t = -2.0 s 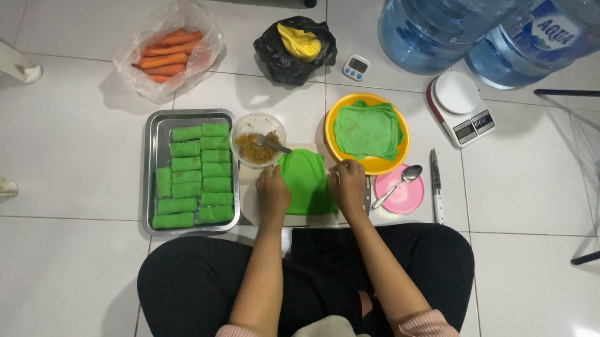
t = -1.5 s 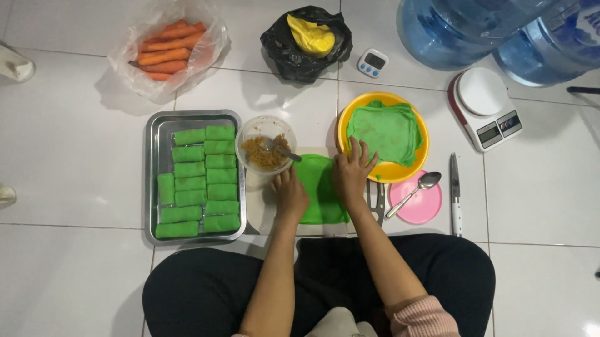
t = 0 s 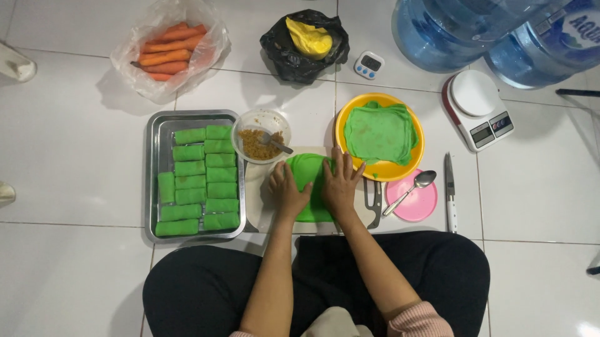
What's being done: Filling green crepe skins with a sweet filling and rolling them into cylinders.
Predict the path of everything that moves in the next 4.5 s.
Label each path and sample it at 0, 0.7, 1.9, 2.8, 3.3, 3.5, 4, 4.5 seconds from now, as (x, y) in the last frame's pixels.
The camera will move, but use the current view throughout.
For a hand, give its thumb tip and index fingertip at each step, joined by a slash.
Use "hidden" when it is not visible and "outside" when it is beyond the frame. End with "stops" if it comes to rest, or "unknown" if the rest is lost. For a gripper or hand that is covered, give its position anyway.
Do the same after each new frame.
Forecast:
clear plastic bowl of filling: (261, 136) (261, 136) (261, 136) (261, 136) (261, 157) (262, 154) (271, 160) (270, 162)
small metal filling spoon: (275, 143) (275, 143) (275, 143) (275, 143) (275, 143) (273, 163) (274, 163) (271, 184)
left hand: (312, 185)/(287, 164) (317, 186)/(289, 165) (265, 179)/(252, 170) (253, 171)/(246, 165) (256, 172)/(239, 164) (255, 180)/(241, 168) (255, 180)/(249, 177) (252, 180)/(246, 175)
right hand: (329, 176)/(323, 162) (324, 178)/(323, 162) (316, 202)/(313, 194) (275, 148)/(278, 148) (284, 169)/(286, 170) (286, 174)/(295, 163) (279, 162)/(278, 153) (284, 192)/(277, 185)

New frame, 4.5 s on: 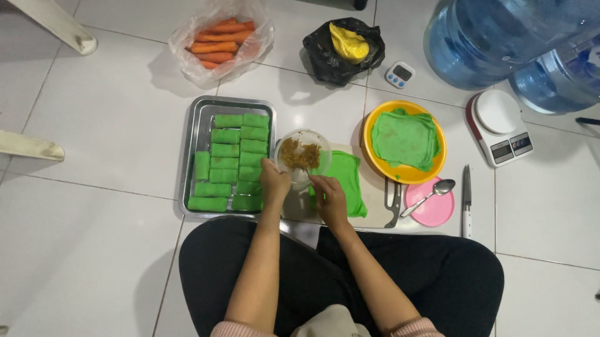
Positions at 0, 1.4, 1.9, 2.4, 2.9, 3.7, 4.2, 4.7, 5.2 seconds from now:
small metal filling spoon: (308, 172) (307, 168) (310, 168) (324, 171) (353, 190) (350, 198) (351, 203) (346, 202) (363, 186)
left hand: (280, 172)/(275, 167) (292, 170)/(284, 164) (288, 170)/(282, 163) (294, 169)/(287, 165) (281, 162)/(275, 161) (280, 163)/(274, 161) (279, 165)/(273, 160) (280, 166)/(274, 162) (286, 169)/(281, 161)
right hand: (314, 184)/(309, 177) (321, 173)/(314, 170) (319, 175)/(314, 170) (334, 171)/(328, 167) (367, 192)/(361, 189) (355, 204)/(350, 200) (354, 207)/(350, 204) (348, 206)/(343, 204) (374, 194)/(365, 188)

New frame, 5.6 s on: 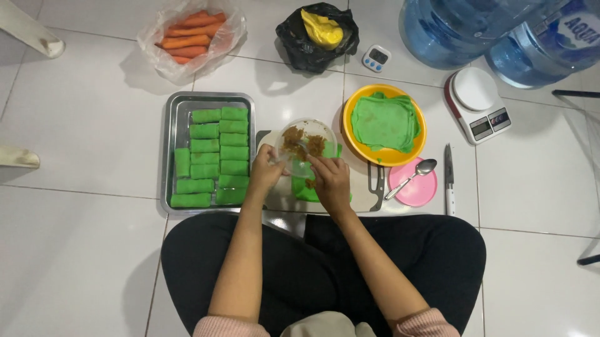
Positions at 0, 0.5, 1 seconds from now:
right hand: (311, 166)/(306, 155) (313, 173)/(307, 166) (332, 165)/(325, 162)

